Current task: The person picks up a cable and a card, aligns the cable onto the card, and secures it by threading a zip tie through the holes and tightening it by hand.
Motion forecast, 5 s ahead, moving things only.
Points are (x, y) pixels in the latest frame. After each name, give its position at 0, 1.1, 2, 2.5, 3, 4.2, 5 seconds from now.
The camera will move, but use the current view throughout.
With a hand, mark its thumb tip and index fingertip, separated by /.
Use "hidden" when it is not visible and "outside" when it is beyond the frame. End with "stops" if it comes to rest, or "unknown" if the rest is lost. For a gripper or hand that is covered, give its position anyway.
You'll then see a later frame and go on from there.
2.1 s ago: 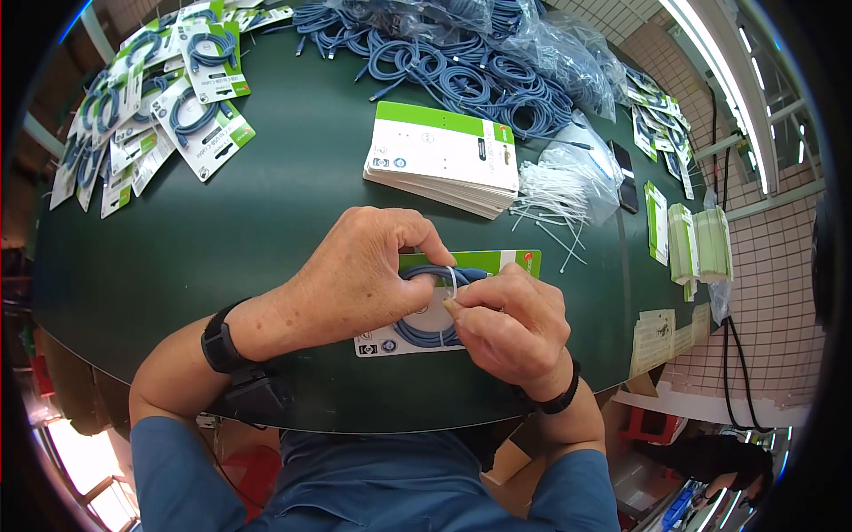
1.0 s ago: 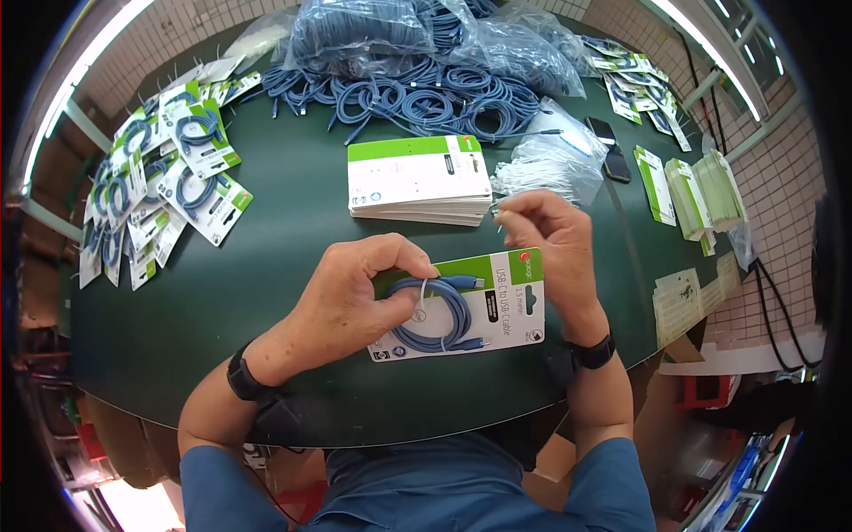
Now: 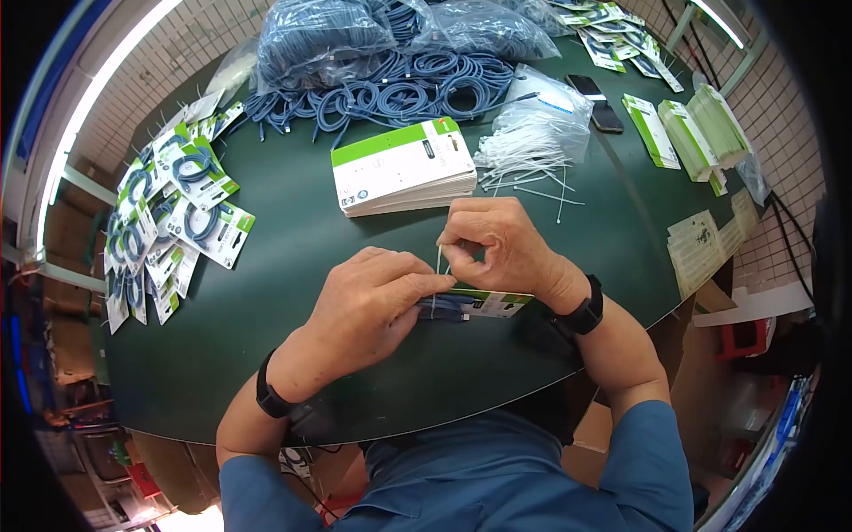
green and white packaging card: (473, 303) (406, 215) (426, 207) (445, 236) (411, 261) (397, 228) (391, 283)
coiled blue cable: (442, 309) (399, 247) (418, 236) (431, 253) (422, 276) (403, 237) hidden
white zip tie: (438, 263) (384, 220) (407, 206) (420, 227) hidden (433, 237) (346, 225)
white zip tie: hidden hidden hidden hidden hidden (527, 191) (488, 184)
left hand: (413, 304)/(442, 281) (384, 235)/(376, 210) (396, 233)/(399, 213) (411, 271)/(405, 243) (409, 263)/(379, 198) (362, 219)/(379, 202) (365, 304)/(375, 273)
right hand: (455, 246)/(456, 245) (458, 215)/(446, 200) (440, 232)/(432, 221) (493, 171)/(506, 124) (450, 265)/(441, 233) (535, 192)/(546, 188) (491, 187)/(493, 193)

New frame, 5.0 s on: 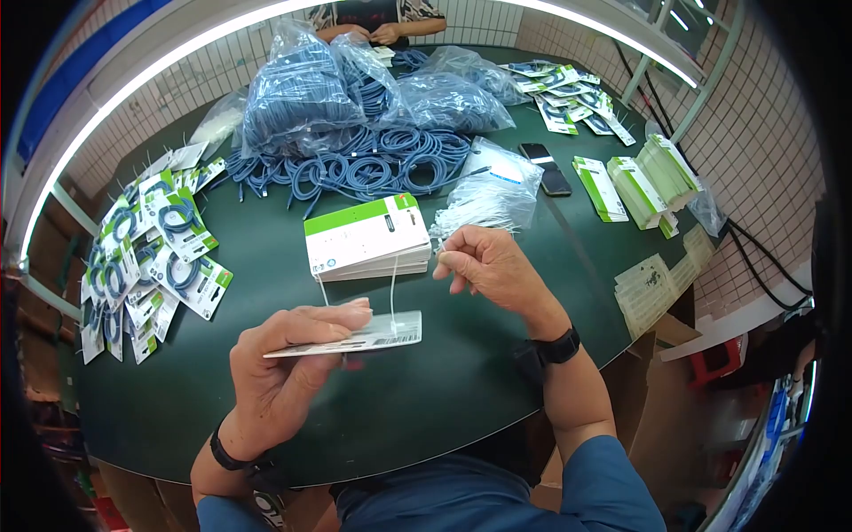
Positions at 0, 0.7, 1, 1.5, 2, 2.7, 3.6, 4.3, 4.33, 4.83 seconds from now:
green and white packaging card: (357, 338) (324, 266) (329, 273) (333, 276) (334, 276) (328, 301) (364, 336) (373, 327) stops
coiled blue cable: hidden hidden hidden hidden hidden hidden (364, 342) (369, 337) (369, 337) (371, 326)
white zip tie: (324, 293) (333, 256) (337, 245) hidden hidden (332, 290) (369, 365) hidden hidden hidden
white zip tie: (439, 255) (420, 268) (436, 292) (416, 340) (401, 339) (404, 339) (359, 327) (379, 322) (378, 322) (376, 331)
left hand: (337, 352)/(345, 330) (339, 299)/(331, 273) (348, 311)/(334, 299) (353, 316)/(335, 310) (356, 318)/(337, 312) (360, 352)/(356, 342) (339, 296)/(346, 282) (365, 324)/(364, 286) (363, 322)/(363, 285) (353, 312)/(351, 275)
right hand: (442, 258)/(443, 263) (425, 270)/(421, 263) (437, 301)/(434, 292) (401, 346)/(401, 336) (392, 345)/(391, 336) (396, 339)/(383, 334) (385, 332)/(371, 329) (394, 322)/(382, 323) (395, 323)/(382, 324) (383, 351)/(386, 348)

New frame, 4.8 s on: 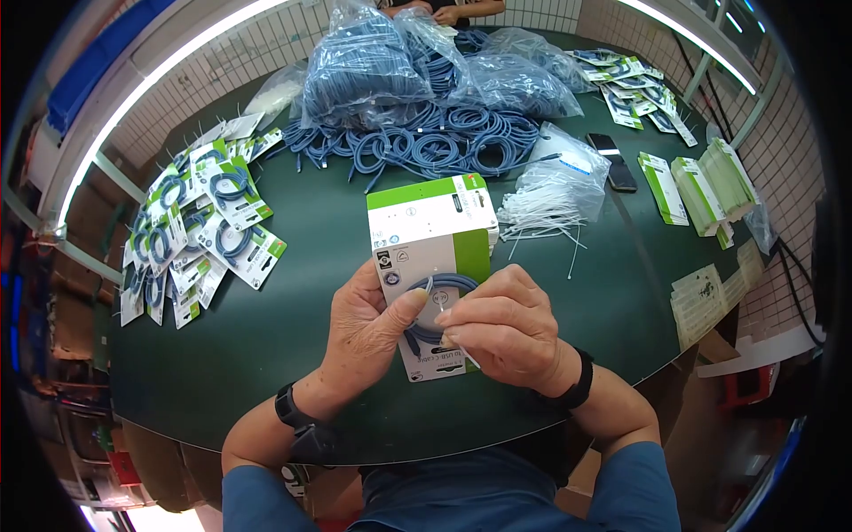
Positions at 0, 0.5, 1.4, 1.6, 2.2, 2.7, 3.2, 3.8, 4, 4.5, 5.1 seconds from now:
green and white packaging card: (435, 306) (434, 306) hidden hidden hidden (439, 320) (447, 316) (433, 322) (438, 314) (462, 321) (481, 316)
coiled blue cable: (437, 310) (434, 310) hidden hidden hidden (441, 321) (450, 322) (443, 322) (446, 316) (463, 329) (475, 332)
white zip tie: (443, 317) (451, 329) (454, 284) (457, 284) (444, 295) (445, 296) (455, 304) (455, 294) (456, 293) (473, 309) (483, 286)
right hand: (446, 337)/(453, 335) (442, 342)/(460, 338) (462, 300)/(452, 293) (462, 314)/(447, 309) (465, 313)/(449, 308) (463, 309)/(449, 305) (466, 292)/(455, 287) (466, 285)/(449, 281) (483, 266)/(480, 254) (474, 277)/(465, 282) (482, 266)/(483, 269)

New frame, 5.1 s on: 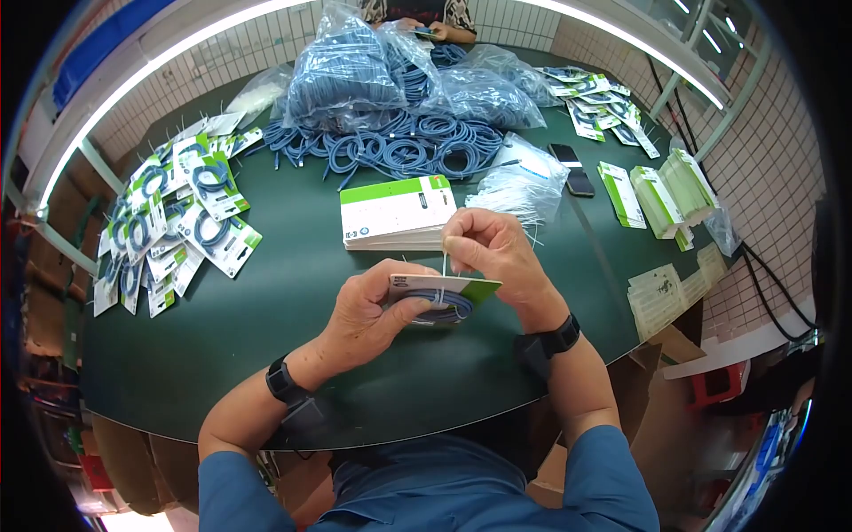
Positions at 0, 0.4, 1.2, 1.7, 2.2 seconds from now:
green and white packaging card: (443, 293) (433, 303) (390, 284) (398, 279) (417, 271)
coiled blue cable: (438, 307) (432, 312) (392, 286) (404, 286) (417, 272)
white zip tie: (445, 266) (435, 267) (389, 257) (390, 263) (412, 243)
left hand: (422, 304)/(427, 278) (435, 313)/(427, 275) (388, 256)/(377, 239) (394, 267)/(379, 241) (395, 266)/(391, 245)
right hand: (444, 248)/(445, 252) (435, 243)/(436, 247) (422, 271)/(416, 247) (423, 278)/(417, 254) (444, 258)/(438, 238)

